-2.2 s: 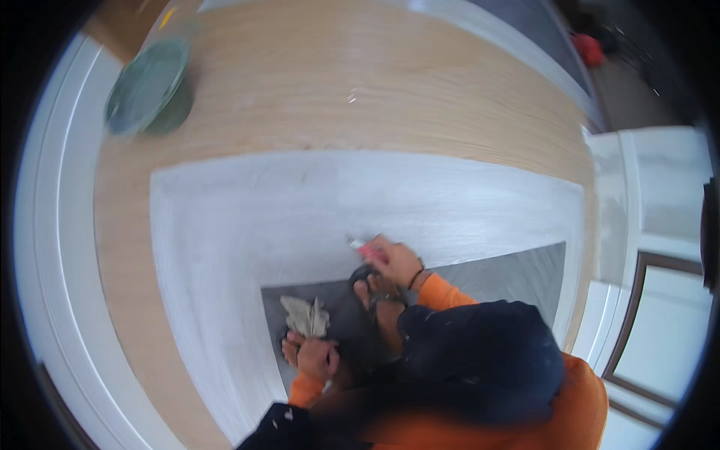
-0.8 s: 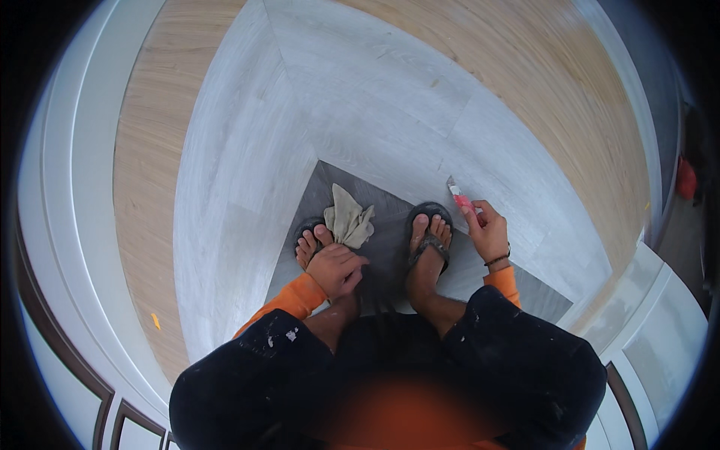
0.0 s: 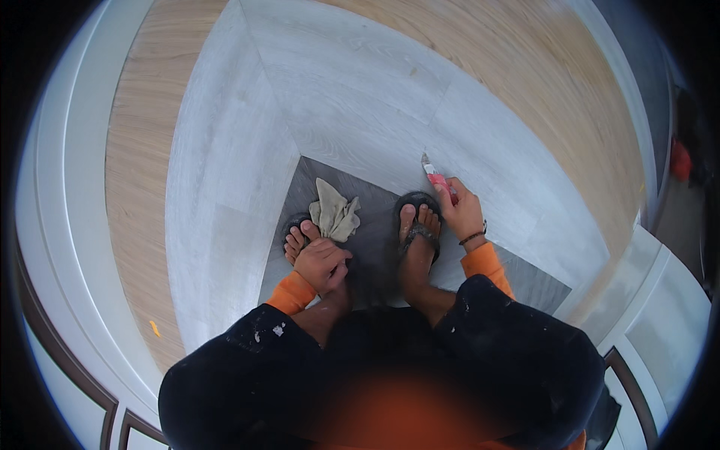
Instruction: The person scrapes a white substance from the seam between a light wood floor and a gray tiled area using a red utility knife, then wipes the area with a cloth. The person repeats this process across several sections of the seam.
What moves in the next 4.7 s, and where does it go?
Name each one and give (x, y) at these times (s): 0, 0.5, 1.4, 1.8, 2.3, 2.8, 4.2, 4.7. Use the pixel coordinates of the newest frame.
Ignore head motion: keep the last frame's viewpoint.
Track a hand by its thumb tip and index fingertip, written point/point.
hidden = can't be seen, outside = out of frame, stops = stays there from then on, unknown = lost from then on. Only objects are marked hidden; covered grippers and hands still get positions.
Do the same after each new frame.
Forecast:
red utility knife: (436, 179) (437, 171) (432, 181) (450, 159) (441, 173) stops
right hand: (437, 186)/(442, 186) (437, 178)/(439, 179) (431, 188)/(437, 187) (443, 170)/(444, 170) (438, 180)/(442, 179) (452, 174)/(457, 178) (445, 176)/(451, 177) (441, 176)/(447, 177)

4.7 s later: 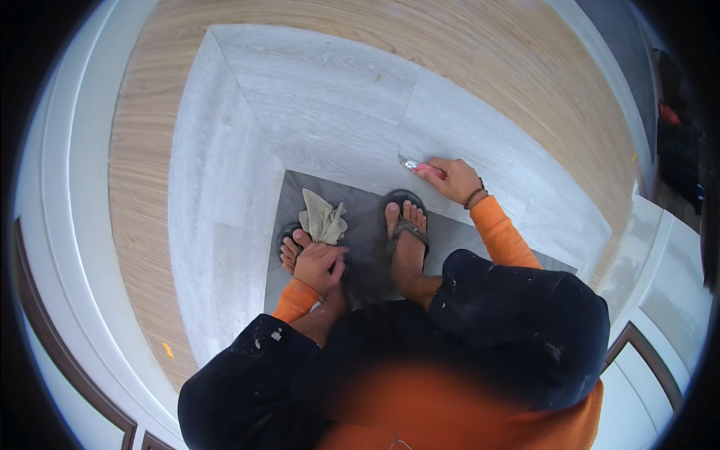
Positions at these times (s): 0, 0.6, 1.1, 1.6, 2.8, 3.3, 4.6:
red utility knife: (424, 169) (419, 164) (477, 126) (427, 166) (420, 180) (354, 184) (333, 175)
left hand: (340, 259)/(344, 251) (340, 257)/(345, 250) (340, 257)/(344, 251) (340, 259)/(345, 252) (336, 262)/(340, 256) (336, 256)/(340, 246) (303, 146)/(301, 139)
right hand: (421, 173)/(429, 173) (417, 169)/(425, 166) (472, 141)/(476, 129) (436, 175)/(436, 158) (426, 188)/(423, 171) (354, 196)/(352, 176) (330, 187)/(332, 173)

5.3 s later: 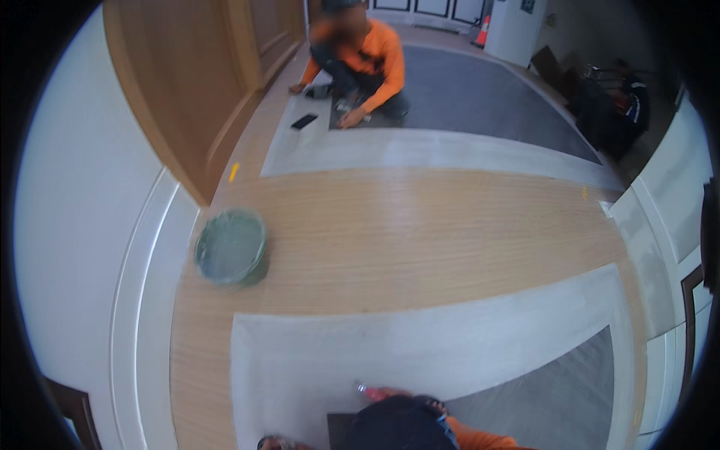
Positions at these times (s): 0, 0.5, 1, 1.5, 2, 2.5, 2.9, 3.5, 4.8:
red utility knife: (375, 393) (372, 351) (341, 392) (309, 387) (310, 363) (366, 380) (373, 366) (309, 363) (324, 348)
beige cloth: hidden (223, 430) (230, 430) (235, 431) (256, 426) (230, 338) (236, 318) outside outside
left hand: (269, 415)/(288, 415) (215, 409)/(235, 431) (226, 422)/(239, 426) (244, 430)/(253, 422) (256, 413)/(272, 415) (242, 337)/(234, 326) (250, 323)/(246, 311) outside/(254, 449) outside
right hand: (380, 400)/(380, 390) (368, 365)/(378, 354) (338, 409)/(347, 392) (312, 406)/(313, 392) (310, 384)/(313, 369) (365, 399)/(368, 386) (370, 384)/(373, 373) (312, 377)/(312, 367) (327, 363)/(326, 353)

